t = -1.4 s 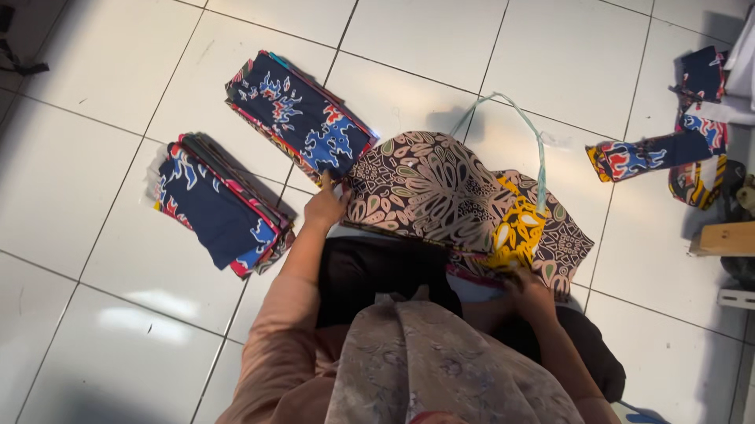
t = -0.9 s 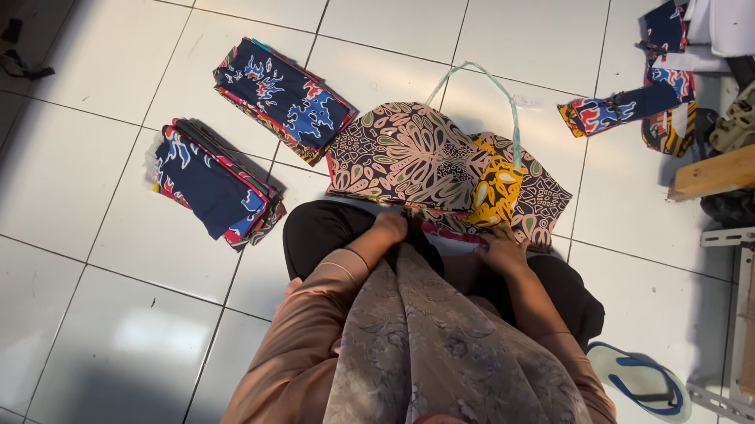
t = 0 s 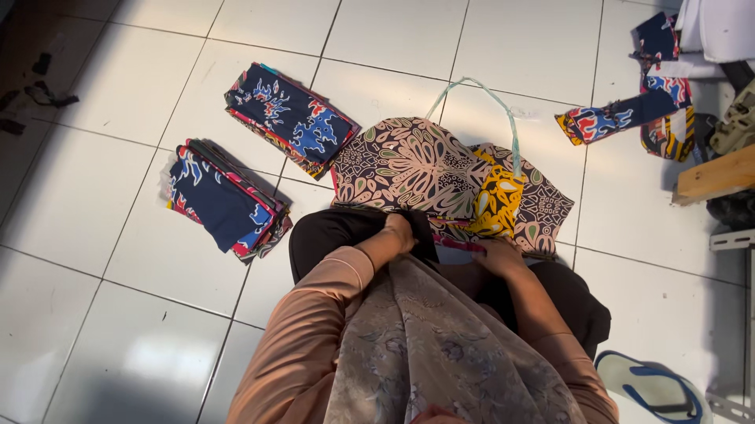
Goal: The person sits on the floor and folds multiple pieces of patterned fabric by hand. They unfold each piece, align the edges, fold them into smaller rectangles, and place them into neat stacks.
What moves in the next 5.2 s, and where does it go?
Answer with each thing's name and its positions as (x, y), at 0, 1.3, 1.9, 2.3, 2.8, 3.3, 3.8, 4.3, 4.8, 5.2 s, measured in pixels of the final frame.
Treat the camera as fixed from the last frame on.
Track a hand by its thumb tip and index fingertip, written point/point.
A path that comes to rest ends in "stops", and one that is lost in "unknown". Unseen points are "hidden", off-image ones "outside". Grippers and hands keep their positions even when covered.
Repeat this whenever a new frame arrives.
yellow patterned fabric piece: (499, 198) (499, 198) (499, 198) (499, 198) (499, 198) (499, 198) (499, 198) (499, 198) (463, 173) (506, 177)
pink and black floral fabric piece: (409, 168) (409, 168) (394, 165) (399, 159) (402, 163) (400, 154) (399, 158) (334, 228) stops
stack of curved batik fabric pieces: (409, 183) (409, 183) (390, 177) (395, 170) (400, 174) (397, 165) (397, 166) (332, 237) stops
left hand: (412, 245)/(403, 241) (414, 251)/(400, 245) (388, 220)/(376, 201) (427, 210)/(417, 214) (350, 189)/(353, 191) (362, 188)/(365, 195) (327, 163)/(325, 158) (233, 290)/(216, 280) (465, 216)/(459, 214) (445, 182)/(482, 194)
right hand: (474, 258)/(478, 242) (480, 240)/(487, 226) (454, 190)/(471, 190) (441, 174)/(445, 166) (452, 193)/(459, 194) (443, 178)/(445, 176) (444, 154)/(444, 149) (468, 230)/(472, 227) (491, 194)/(501, 188) (523, 253)/(530, 250)

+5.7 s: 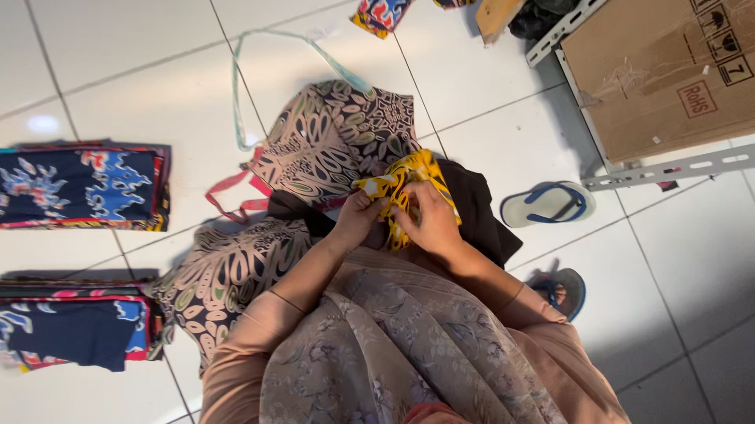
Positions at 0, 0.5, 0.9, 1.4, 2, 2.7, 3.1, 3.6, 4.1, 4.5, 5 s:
yellow patterned fabric piece: (403, 188) (375, 177) (310, 215) (250, 317) (273, 326) (239, 337) (245, 349) (264, 308) (257, 382) (283, 248) (259, 359)
left hand: (383, 201)/(386, 199) (283, 173)/(280, 155) (335, 219)/(297, 171) (276, 218)/(229, 168) (257, 206)/(248, 178) (244, 184)/(258, 179) (246, 207)/(252, 191) (232, 206)/(238, 185) outside/(176, 374) unknown
right hand: (401, 211)/(410, 194) (458, 125)/(456, 110) (359, 147)/(338, 128) (279, 175)/(266, 169) (257, 179)/(257, 168) (246, 220)/(244, 196) (253, 196)/(265, 194) (278, 169)/(274, 166) (303, 169)/(298, 165) (298, 166)/(295, 162) (297, 206)/(281, 210)

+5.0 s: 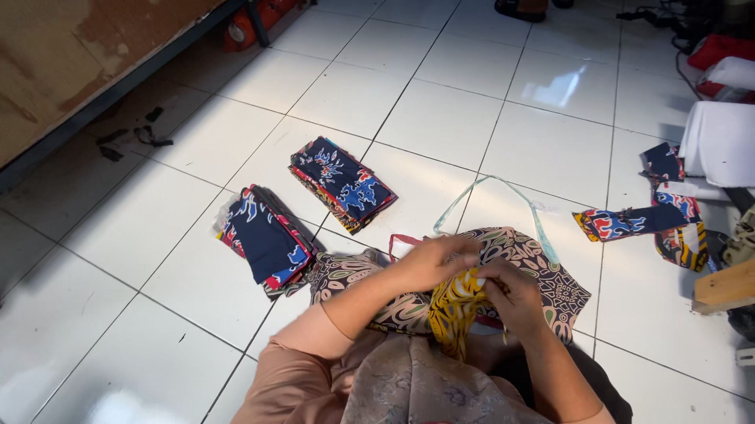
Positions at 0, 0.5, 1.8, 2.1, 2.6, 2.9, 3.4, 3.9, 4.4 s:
yellow patterned fabric piece: (458, 304) (462, 297) (447, 310) (467, 316) (467, 305) (458, 283) (470, 272) (509, 277) (504, 275)
left hand: (474, 260)/(479, 245) (473, 267)/(473, 269) (460, 269)/(466, 250) (466, 285)/(477, 282) (466, 271)/(479, 268) (467, 241)/(484, 229) (471, 249)/(485, 255) (489, 233)/(493, 243) (508, 229)/(521, 223)
right hand: (486, 282)/(480, 274) (497, 271)/(492, 261) (467, 292)/(472, 284) (481, 279)/(484, 271) (484, 274)/(492, 274) (480, 233)/(484, 226) (475, 246)/(488, 242) (514, 278)/(520, 281) (527, 261)/(537, 260)

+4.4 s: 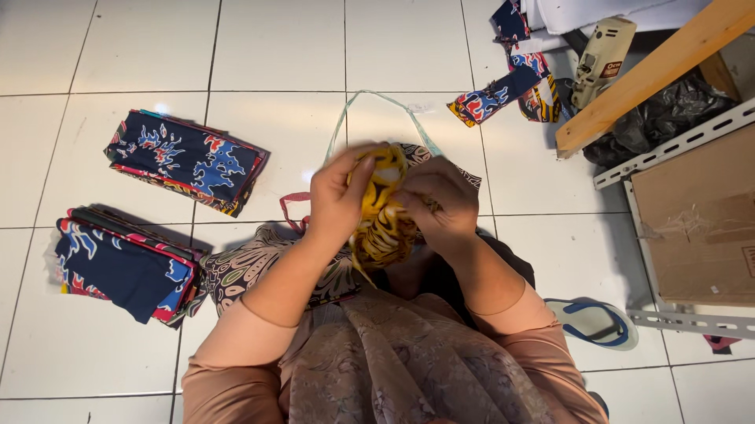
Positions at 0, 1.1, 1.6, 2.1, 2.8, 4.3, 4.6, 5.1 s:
yellow patterned fabric piece: (382, 212) (400, 166) (349, 131) (320, 107) (390, 123) (365, 218) (393, 210) (312, 157)
left hand: (369, 159)/(380, 147) (380, 172)/(379, 158) (298, 128)/(298, 117) (260, 95)/(250, 80) (292, 155)/(288, 137) (363, 181)/(358, 159) (364, 237)/(368, 197) (271, 141)/(271, 134)
right hand: (398, 189)/(406, 187) (440, 85)/(449, 86) (388, 16)/(391, 15) outside (499, 2)/(503, 3) (390, 176)/(384, 168) (417, 199)/(407, 186) (347, 114)/(342, 115)

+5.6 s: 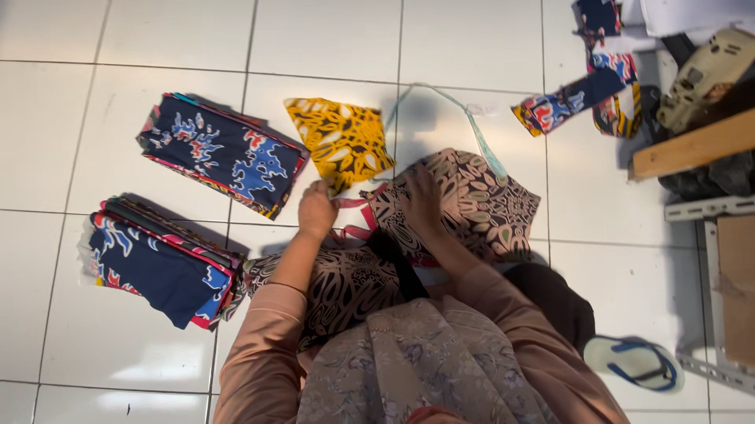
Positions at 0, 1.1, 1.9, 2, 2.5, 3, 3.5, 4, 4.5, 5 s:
pink and black floral fabric piece: (336, 286) (335, 304) (327, 305) (330, 305) (329, 297) (313, 267) (375, 238) (386, 257) (391, 258) (406, 271)
pink and black floral fabric piece: (460, 206) (525, 244) stops
stack of curved batik fabric pieces: (460, 220) (581, 320) stops
left hand: (342, 204)/(335, 183) (324, 371)/(321, 360) (308, 380)/(303, 370) (304, 376)/(298, 369) (302, 373)/(302, 357) (207, 334)/(203, 338) (267, 233)/(270, 235) (367, 247)/(352, 213) (377, 254)/(357, 213) (393, 279)/(403, 235)
right hand: (405, 194)/(410, 172) (406, 255)/(415, 251) (373, 340)/(373, 338) (373, 345)/(372, 344) (359, 345)/(360, 335) (438, 224)/(437, 219) (454, 165)/(457, 173) (408, 244)/(408, 243) (415, 258)/(416, 254) (423, 278)/(423, 272)

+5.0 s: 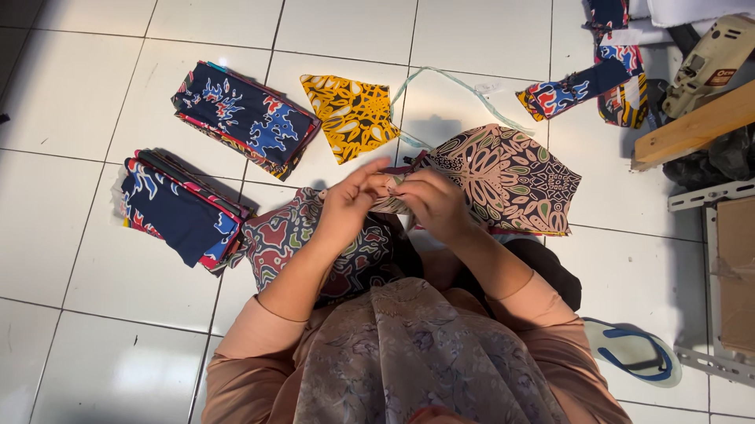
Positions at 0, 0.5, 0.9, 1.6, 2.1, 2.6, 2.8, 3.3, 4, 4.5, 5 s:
pink and black floral fabric piece: (387, 192) (398, 213) (413, 197) (411, 237) (503, 200) (516, 269) (528, 256) stops
pink and black floral fabric piece: (501, 177) (501, 177) (501, 177) (501, 177) (501, 177) (501, 177) (501, 177) (496, 135) (497, 132) (518, 100) (564, 170)
left hand: (373, 195)/(385, 155) (406, 201)/(391, 191) (387, 197)/(367, 186) (434, 218)/(430, 200) (431, 206)/(443, 199) (436, 230)/(435, 225) (418, 200)/(414, 194) (417, 199)/(414, 192) (418, 197)/(416, 190) (431, 193)/(433, 191) (434, 201)/(460, 226)
right hand: (400, 194)/(399, 186) (419, 197)/(415, 180) (447, 176)/(448, 169) (442, 208)/(448, 184) (584, 213)/(576, 204) (553, 246)/(552, 235) (452, 182)/(456, 183) (430, 190)/(433, 192) (430, 192)/(432, 190) (533, 133)/(525, 133) (535, 283)/(533, 285)

